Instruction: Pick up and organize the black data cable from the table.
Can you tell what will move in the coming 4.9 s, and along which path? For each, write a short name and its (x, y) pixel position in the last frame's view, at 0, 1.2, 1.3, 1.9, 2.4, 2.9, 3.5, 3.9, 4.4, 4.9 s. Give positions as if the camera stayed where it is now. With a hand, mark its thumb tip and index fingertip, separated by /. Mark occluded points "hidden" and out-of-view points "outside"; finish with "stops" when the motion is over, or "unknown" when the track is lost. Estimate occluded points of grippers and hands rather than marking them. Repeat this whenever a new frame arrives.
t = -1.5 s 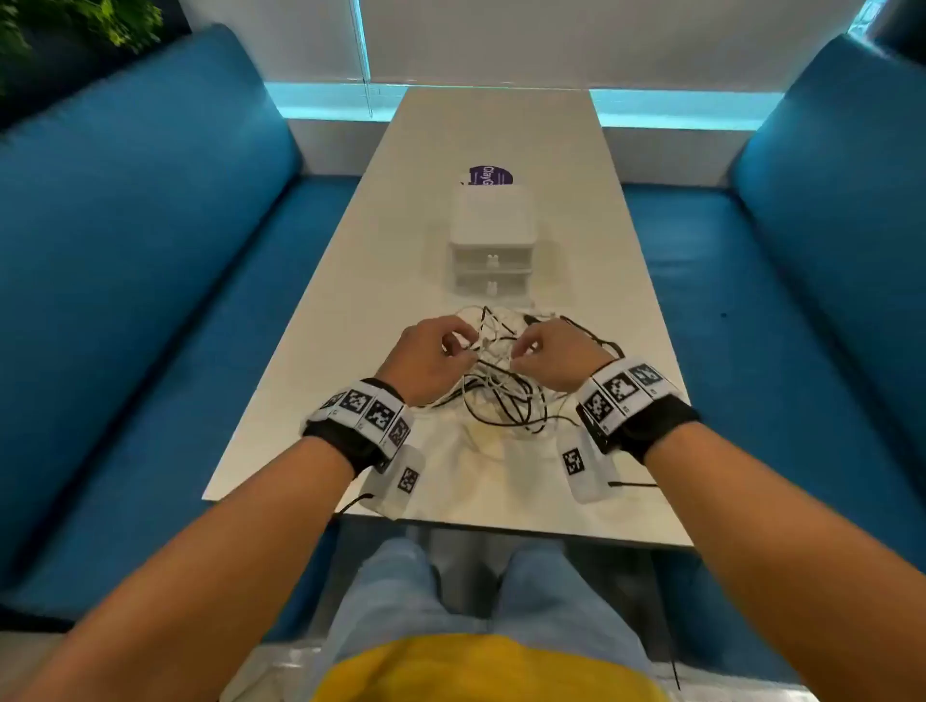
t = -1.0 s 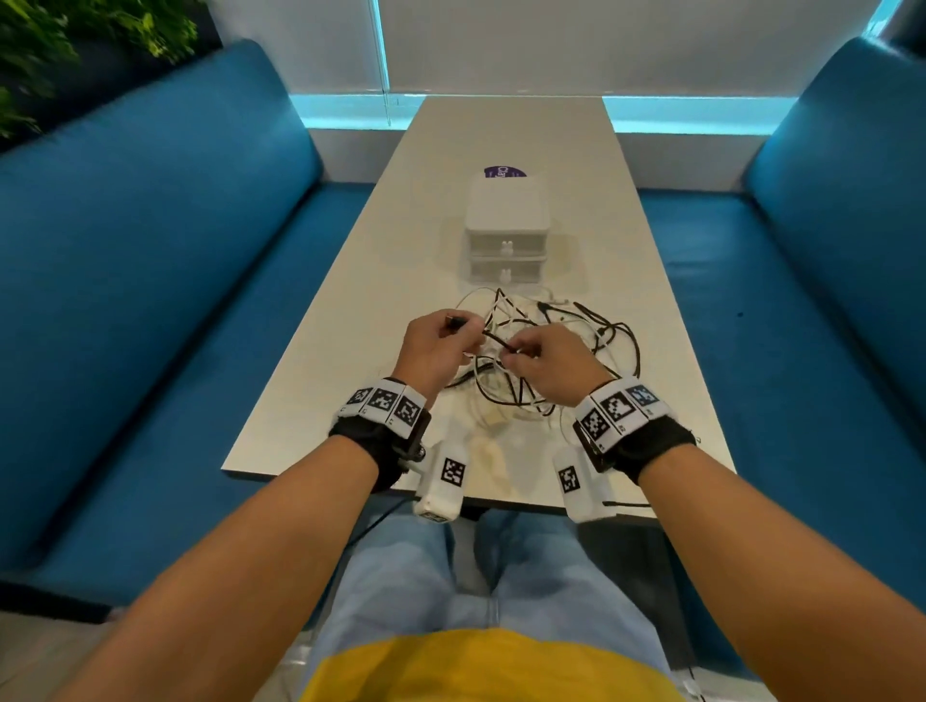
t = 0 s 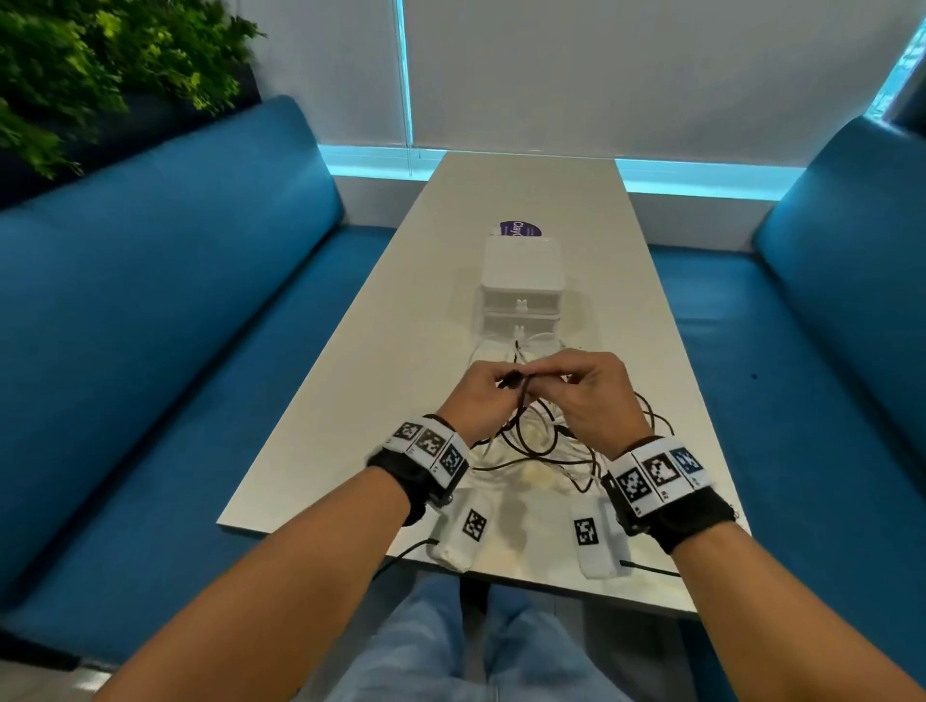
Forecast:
black data cable: (521, 405) (476, 391) (488, 410) (448, 336) (387, 317) (430, 320) (551, 366) (545, 393) (485, 371) (501, 390)
tangle of mostly white cables: (535, 420) (509, 421) (518, 427) (539, 430) (531, 416) (518, 421) (527, 428) (528, 427) (533, 427) (522, 440)
left hand: (536, 387)/(544, 385) (490, 354)/(496, 333) (511, 382)/(517, 376) (505, 333)/(518, 341) (413, 285)/(427, 289) (490, 299)/(502, 293) (528, 374)/(518, 391) (502, 335)/(513, 348) (438, 299)/(453, 312) (483, 317)/(510, 327)
right hand: (528, 383)/(519, 367) (506, 369)/(500, 380) (516, 364)/(497, 373) (505, 390)/(505, 379) (537, 420)/(572, 428) (496, 352)/(496, 351) (538, 291)/(538, 275) (512, 403)/(521, 398) (550, 431)/(567, 443) (512, 403)/(527, 369)

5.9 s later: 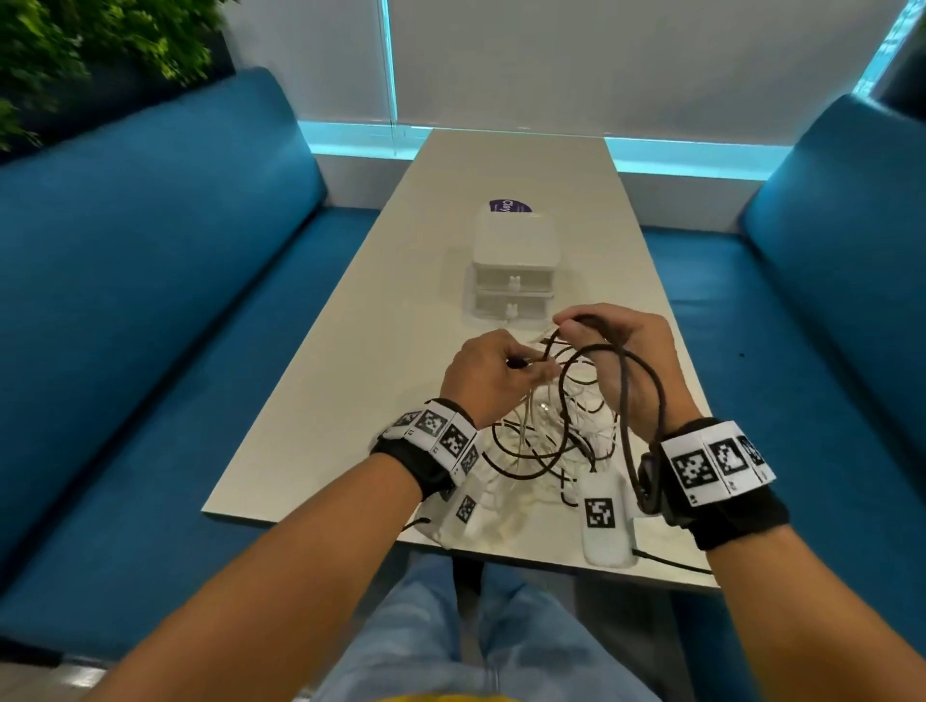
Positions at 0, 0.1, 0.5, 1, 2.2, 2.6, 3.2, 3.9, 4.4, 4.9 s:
black data cable: (579, 398) (583, 384) (471, 432) (447, 388) (501, 366) (476, 371) (415, 389) (421, 386) (444, 361) (454, 346)
tangle of mostly white cables: (557, 427) (547, 421) (523, 424) (523, 410) (521, 402) (525, 400) (483, 403) (499, 399) (518, 409) (516, 406)
left hand: (560, 361)/(542, 364) (550, 367)/(531, 371) (514, 338)/(520, 359) (475, 271)/(489, 283) (530, 348)/(525, 332) (530, 331)/(527, 344) (443, 313)/(453, 321) (462, 274)/(477, 281) (523, 377)/(517, 386) (499, 324)/(509, 320)
right hand: (563, 325)/(553, 319) (557, 317)/(551, 304) (500, 374)/(512, 357) (551, 389)/(554, 388) (559, 251)/(555, 246) (545, 259)/(542, 248) (492, 373)/(495, 358) (486, 340)/(484, 345) (536, 248)/(526, 250) (669, 324)/(654, 330)

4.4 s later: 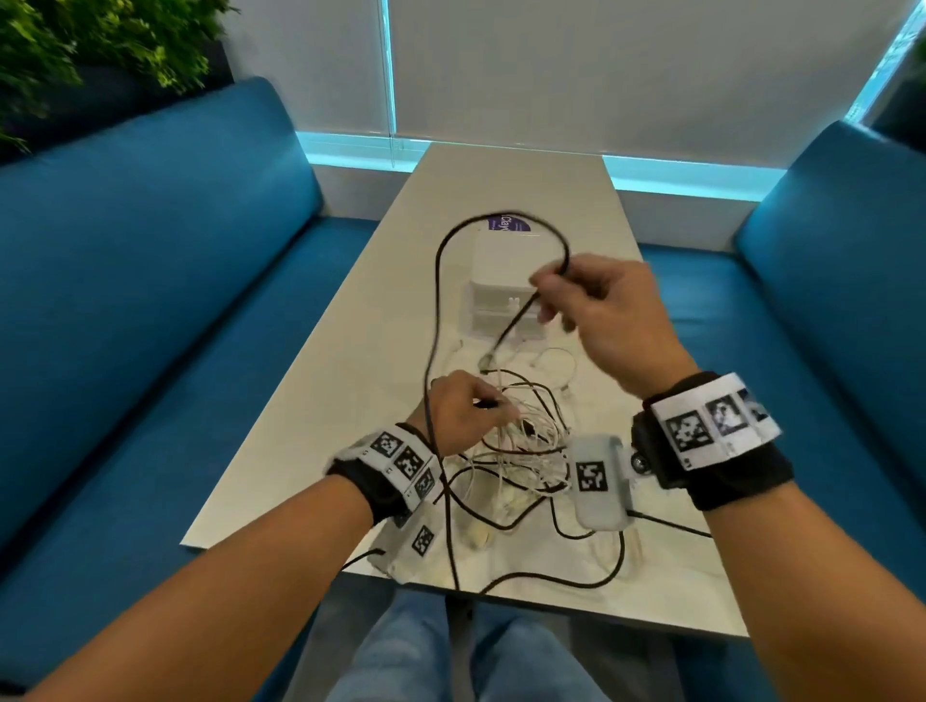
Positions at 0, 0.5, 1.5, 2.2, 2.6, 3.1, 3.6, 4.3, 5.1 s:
black data cable: (441, 391) (453, 375) (784, 678) (777, 629) (778, 634) (676, 562) (500, 530) (473, 515) (488, 499)
black data cable: hidden hidden hidden hidden hidden hidden (521, 447) (521, 461) (554, 403)
tangle of mostly white cables: (518, 441) (516, 438) (516, 438) (516, 438) (516, 438) (516, 438) (516, 438) (516, 438) (517, 402)
left hand: (523, 406)/(516, 415) (500, 353)/(510, 349) outside (919, 507)/outside outside (703, 402)/(725, 451) (431, 346)/(449, 373) (499, 394)/(514, 399) (538, 402)/(535, 386)
right hand: (540, 278)/(530, 280) (676, 358)/(661, 365) outside/(854, 694) outside outside (682, 498)/(646, 508) (575, 490)/(586, 528) (527, 421)/(538, 414) (561, 327)/(562, 316)

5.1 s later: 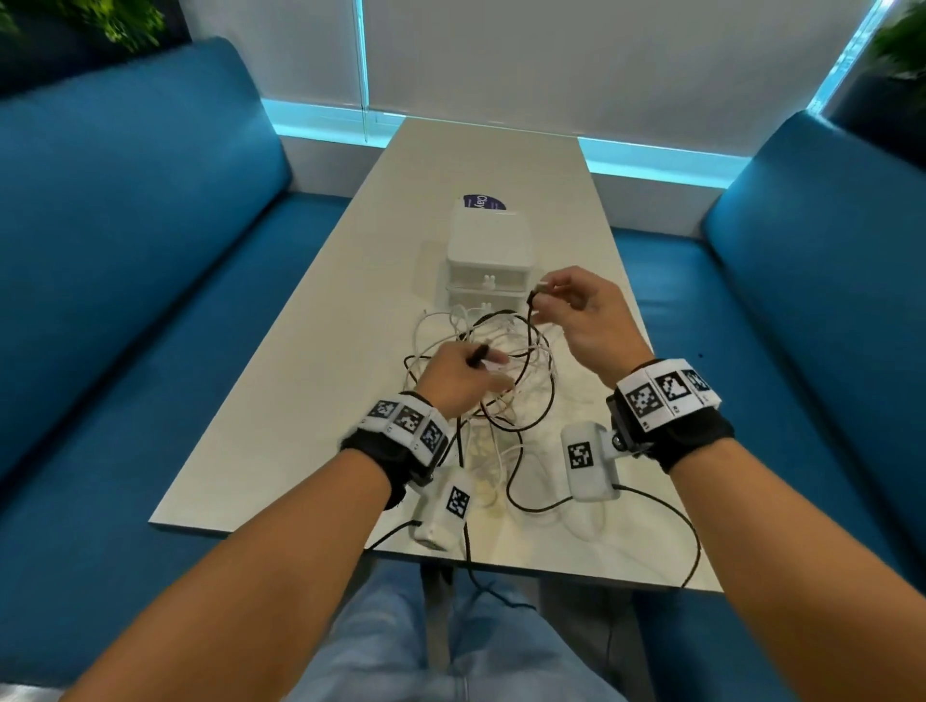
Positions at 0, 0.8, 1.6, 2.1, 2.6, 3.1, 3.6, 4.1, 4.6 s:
black data cable: (463, 470) (461, 456) (464, 418) (481, 429) (480, 461) (468, 486) (435, 452) (466, 463) (467, 526)
black data cable: (528, 376) (514, 429) (498, 370) (498, 378) (501, 386) (514, 373) (442, 314) (434, 313) (551, 348)
tangle of mostly white cables: (492, 376) (502, 400) (500, 392) (494, 394) (496, 401) (506, 394) (492, 406) (494, 410) (511, 402)
left hand: (512, 376)/(509, 361) (496, 305)/(502, 330) (456, 257)/(480, 287) (457, 219)/(450, 249) (478, 301)/(492, 296) (508, 353)/(496, 369) (402, 262)/(417, 266) (476, 304)/(483, 288) (511, 379)/(490, 393)
right hand: (535, 302)/(536, 291) (495, 335)/(509, 326) (493, 402)/(507, 403) (509, 394)/(495, 382) (499, 353)/(496, 350) (512, 316)/(515, 301) (534, 413)/(537, 424) (492, 343)/(491, 351) (526, 278)/(517, 286)

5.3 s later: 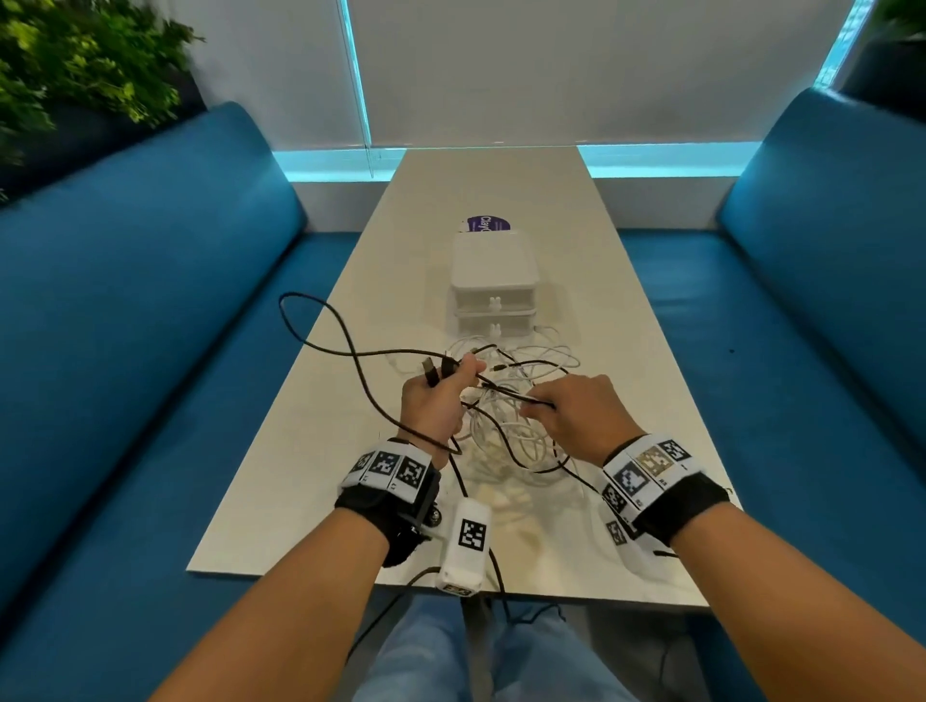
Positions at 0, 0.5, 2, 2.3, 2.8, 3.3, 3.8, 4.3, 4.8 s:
black data cable: (460, 485) (426, 480) (477, 543) (464, 567) (467, 573) (472, 579) (440, 524) (441, 523) (518, 533)
black data cable: (398, 362) (398, 320) (420, 334) (540, 342) (567, 356) (554, 493) (399, 475) (356, 451) (568, 445)
tangle of mostly white cables: (506, 412) (511, 412) (523, 423) (514, 446) (512, 439) (508, 445) (502, 447) (541, 456) (541, 456)
left hand: (468, 356)/(481, 366) (465, 356)/(472, 368) (521, 367)/(509, 387) (507, 435)/(488, 436) (521, 417)/(515, 414) (505, 400)/(510, 401) (440, 367)/(443, 370) (470, 357)/(472, 361) (622, 433)/(625, 432)
right hand: (522, 400)/(540, 420) (542, 392)/(524, 378) (502, 346)/(500, 353) (563, 270)/(558, 271) (546, 260)/(540, 263) (516, 420)/(505, 397) (535, 424)/(531, 424) (521, 399)/(494, 368) (786, 458)/(767, 465)

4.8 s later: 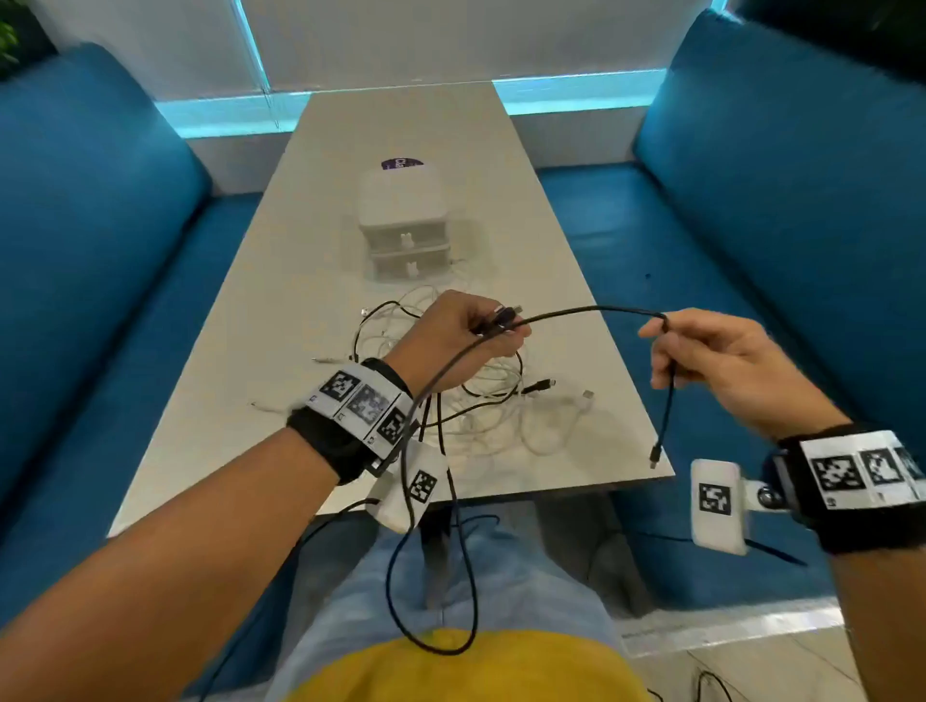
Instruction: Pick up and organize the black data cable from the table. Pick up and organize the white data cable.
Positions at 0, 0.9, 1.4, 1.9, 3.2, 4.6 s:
black data cable: (431, 441) (673, 470) (703, 505) (731, 498) (717, 474) (458, 429)
black data cable: (470, 355) (692, 454) (728, 493) (754, 486) (731, 470) (465, 429)
left hand: (517, 337)/(522, 336) (780, 329)/(745, 398) (843, 390)/(780, 398) (838, 344)/(793, 370) (788, 315)/(782, 382) (424, 269)/(446, 289)
right hand: (657, 338)/(638, 343) (639, 480)/(626, 479) (687, 588)/(693, 600) (605, 529)/(616, 535) (672, 498)/(673, 432) (438, 268)/(421, 257)

